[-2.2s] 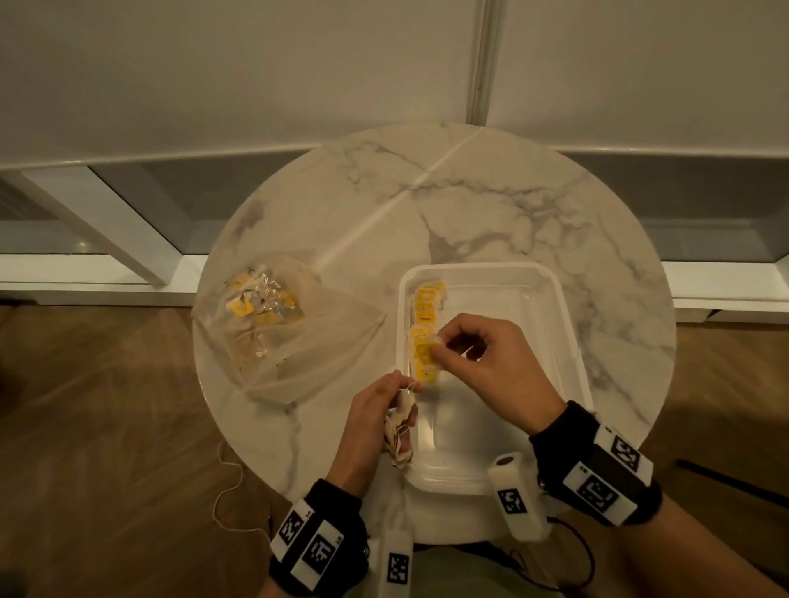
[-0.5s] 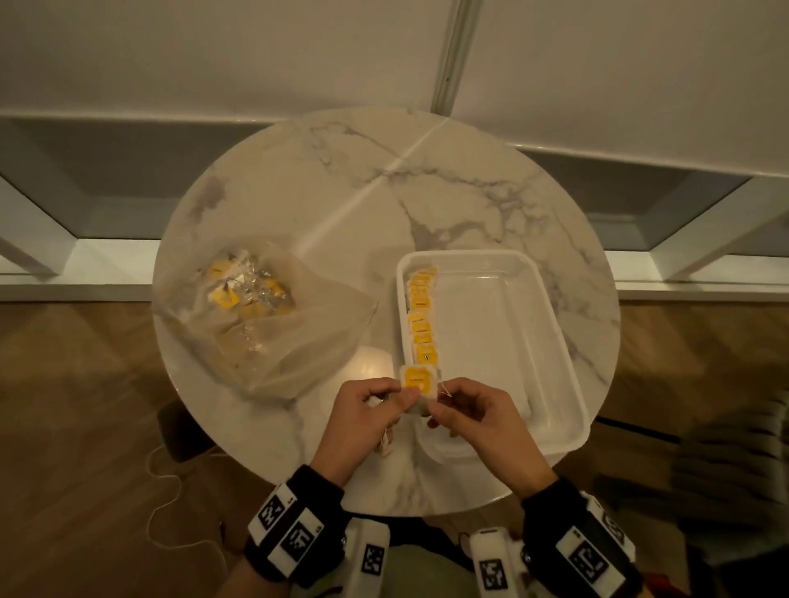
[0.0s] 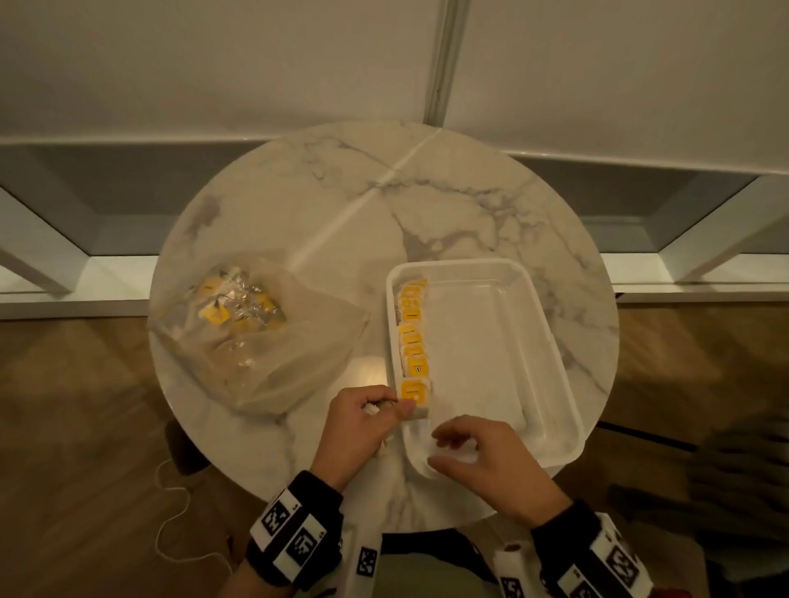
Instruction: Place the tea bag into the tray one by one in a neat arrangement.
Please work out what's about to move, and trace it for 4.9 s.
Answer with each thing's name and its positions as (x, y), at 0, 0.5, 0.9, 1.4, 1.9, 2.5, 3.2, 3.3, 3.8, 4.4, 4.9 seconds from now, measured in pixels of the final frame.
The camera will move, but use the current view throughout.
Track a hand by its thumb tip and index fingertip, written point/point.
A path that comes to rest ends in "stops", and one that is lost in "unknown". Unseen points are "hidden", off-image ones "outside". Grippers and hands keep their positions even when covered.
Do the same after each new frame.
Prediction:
bunch of tea bags: hidden hidden hidden (356, 408) (360, 406) (360, 406) (341, 432) (332, 445) (357, 430) (344, 441) (363, 399)
tea bag with yellow tag: (414, 396) (402, 417) (416, 420) (410, 409) (408, 409) (407, 407) (387, 410) stops
tea bag with yellow tag: hidden hidden hidden hidden hidden hidden hidden hidden (361, 395) (396, 368) (387, 378)
left hand: (409, 399)/(405, 410) (396, 422)/(393, 436) (405, 423)/(407, 418) (393, 410)/(379, 394) (390, 409)/(382, 398) (392, 407)/(383, 401) (367, 413)/(359, 421) (359, 400)/(355, 419) (351, 365)/(377, 384) (363, 395)/(375, 392) (406, 388)/(402, 379)
right hand: (429, 457)/(430, 436) (422, 477)/(419, 473) (422, 428)/(424, 431) (415, 407)/(425, 411) (411, 400)/(426, 423) (411, 416)/(425, 429) (390, 417)/(404, 425) (391, 403)/(413, 416) (359, 397)/(371, 412) (410, 358)/(412, 370) (401, 362)/(393, 377)

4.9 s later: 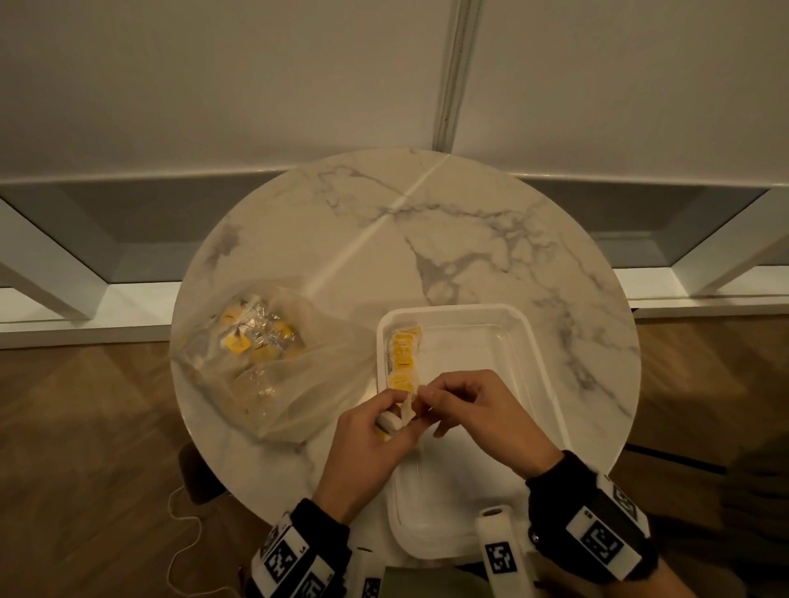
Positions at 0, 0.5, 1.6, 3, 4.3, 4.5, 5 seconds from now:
bunch of tea bags: (386, 428) (379, 429) (368, 438) (371, 459) (380, 435) (380, 445) (379, 473)
tea bag with yellow tag: (411, 407) (421, 405) (416, 456) (412, 461) stops
tea bag with yellow tag: hidden hidden hidden hidden (435, 434) (432, 429) (430, 473)
left hand: (429, 416)/(424, 407) (420, 430)/(419, 413) (399, 437)/(398, 433) (385, 385)/(405, 414) (417, 430)/(415, 437) (412, 425)/(411, 429) (417, 474)/(428, 471)
right hand: (423, 390)/(415, 406) (426, 401)/(429, 402) (424, 459)/(429, 474) (418, 421)/(414, 422) (421, 456)/(421, 444) (424, 444)/(426, 446) (435, 467)/(418, 455)

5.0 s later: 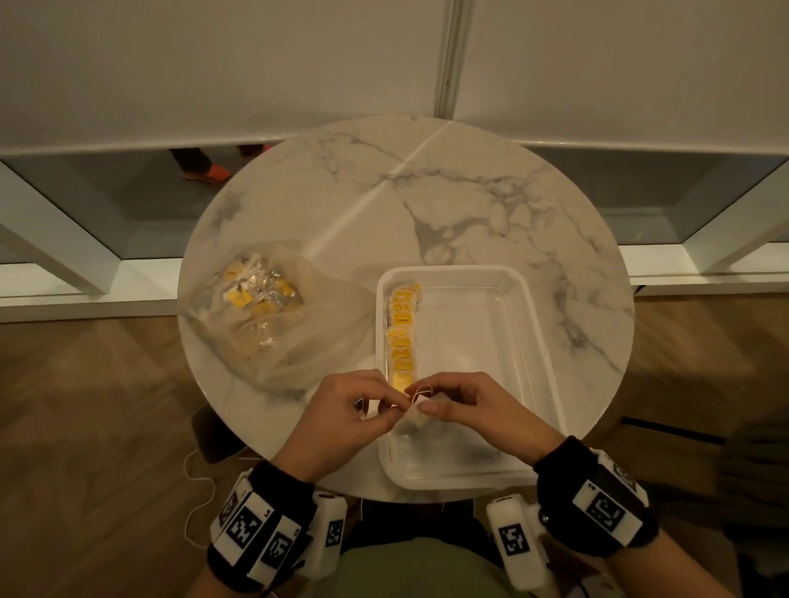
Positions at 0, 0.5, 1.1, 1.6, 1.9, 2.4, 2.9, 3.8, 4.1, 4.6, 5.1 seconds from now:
tea bag with yellow tag: (417, 409) (403, 458) (410, 426) (431, 399) (438, 398) (432, 398) (427, 393) (424, 435) (415, 427) (412, 423) (413, 416)
left hand: (404, 409)/(414, 406) (399, 462)/(400, 458) (400, 388)/(418, 384) (421, 383)/(429, 395) (428, 399)/(422, 393) (414, 394)/(414, 386) (419, 380)/(424, 374) (415, 418)/(417, 419) (395, 409)/(383, 390) (392, 404)/(375, 389) (396, 403)/(382, 391)
right hand: (421, 404)/(407, 395) (453, 450)/(439, 450) (413, 420)/(413, 423) (443, 380)/(444, 387) (437, 385)/(436, 387) (430, 384)/(424, 383) (435, 387)/(429, 384) (427, 448)/(435, 451) (421, 443)/(427, 438) (410, 441)/(422, 438) (407, 433)/(425, 438)

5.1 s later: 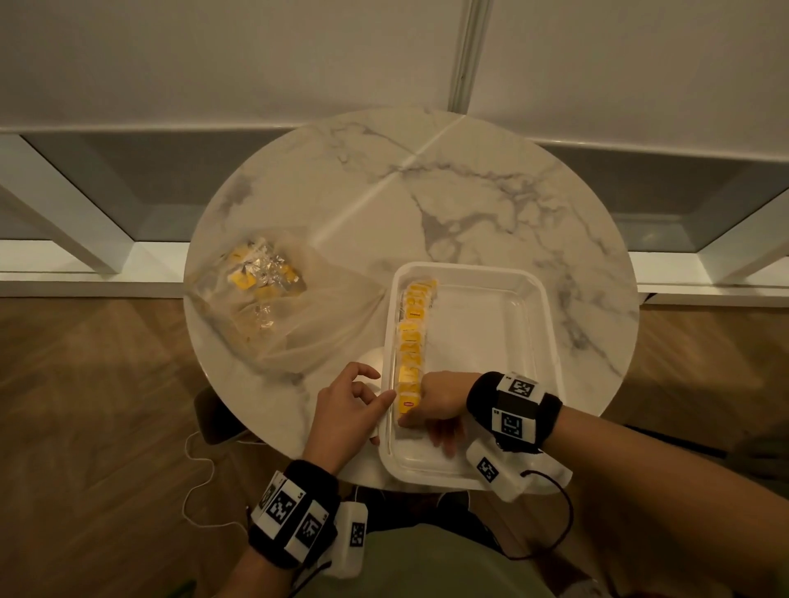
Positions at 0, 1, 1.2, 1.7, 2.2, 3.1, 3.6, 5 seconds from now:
tea bag with yellow tag: (408, 406) (402, 387) (402, 387) (402, 387) (402, 387) hidden hidden hidden
tea bag with yellow tag: hidden (351, 387) (367, 378) (414, 346) (417, 331) (405, 378) (405, 401) (396, 397)
left hand: (392, 391)/(379, 379) (342, 342)/(363, 347) (364, 321)/(392, 334) (406, 339)/(406, 317) (405, 336)/(405, 336) (406, 372)/(402, 370) (409, 391)/(396, 388) (388, 368)/(378, 361)
right hand: (401, 423)/(419, 428) (395, 363)/(416, 371) (380, 372)/(369, 356) (415, 346)/(418, 347) (417, 342)/(415, 331) (408, 393)/(411, 396) (408, 417)/(418, 415) (402, 405)/(412, 411)

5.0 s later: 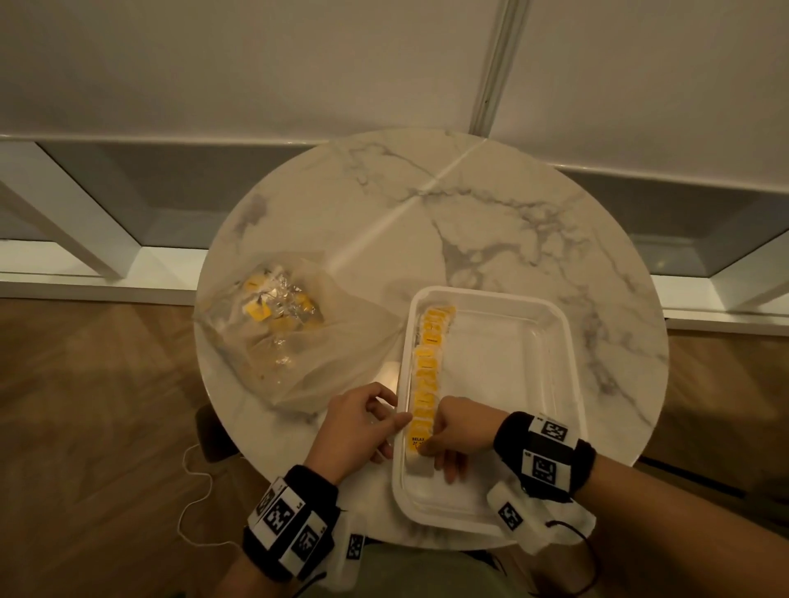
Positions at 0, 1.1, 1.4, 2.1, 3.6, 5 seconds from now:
clear plastic bag of tea bags: (290, 333) (270, 308) (262, 308) (269, 316) (298, 327) (298, 327)
small bunch of tea bags: hidden hidden hidden (279, 344) (475, 415) hidden
left hand: (409, 414)/(398, 405) (272, 310)/(274, 303) (253, 311)/(252, 303) (245, 309)/(244, 303) (460, 384)/(466, 408) (478, 453)/(461, 422)
right hand: (422, 453)/(433, 461) (268, 346)/(258, 337) (244, 345)/(240, 330) (274, 336)/(279, 340) (486, 424)/(480, 410) (469, 419)/(471, 430)

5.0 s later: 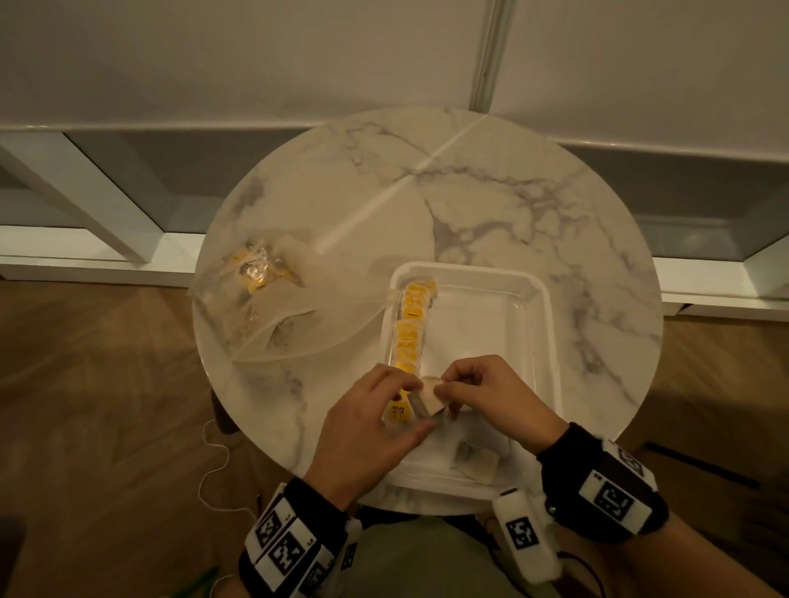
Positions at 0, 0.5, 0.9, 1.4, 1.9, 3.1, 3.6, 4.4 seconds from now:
white plastic tray: (471, 376) (471, 376) (471, 376) (471, 376) (471, 376) (488, 371) (452, 353) (452, 353)
tea bag with yellow tag: (430, 396) (414, 413) (410, 434) (404, 431) hidden (443, 443) (443, 443) hidden
tea bag with yellow tag: hidden hidden hidden hidden (461, 420) (566, 403) (500, 397) (443, 429)
pale tea bag with string: hidden hidden hidden (432, 400) (441, 399) (473, 389) (364, 402) (406, 420)
left hand: (437, 419)/(425, 391) (418, 415)/(425, 409) (412, 426)/(410, 424) (410, 407)/(423, 399) (438, 377)/(445, 370) (483, 382)/(482, 378) (374, 403)/(377, 382) (393, 401)/(395, 412)
right hand: (437, 390)/(437, 400) (417, 438)/(409, 414) (406, 450)/(427, 455) (429, 435)/(442, 440) (457, 409)/(461, 389) (561, 404)/(581, 412) (498, 398)/(515, 398) (430, 407)/(422, 390)

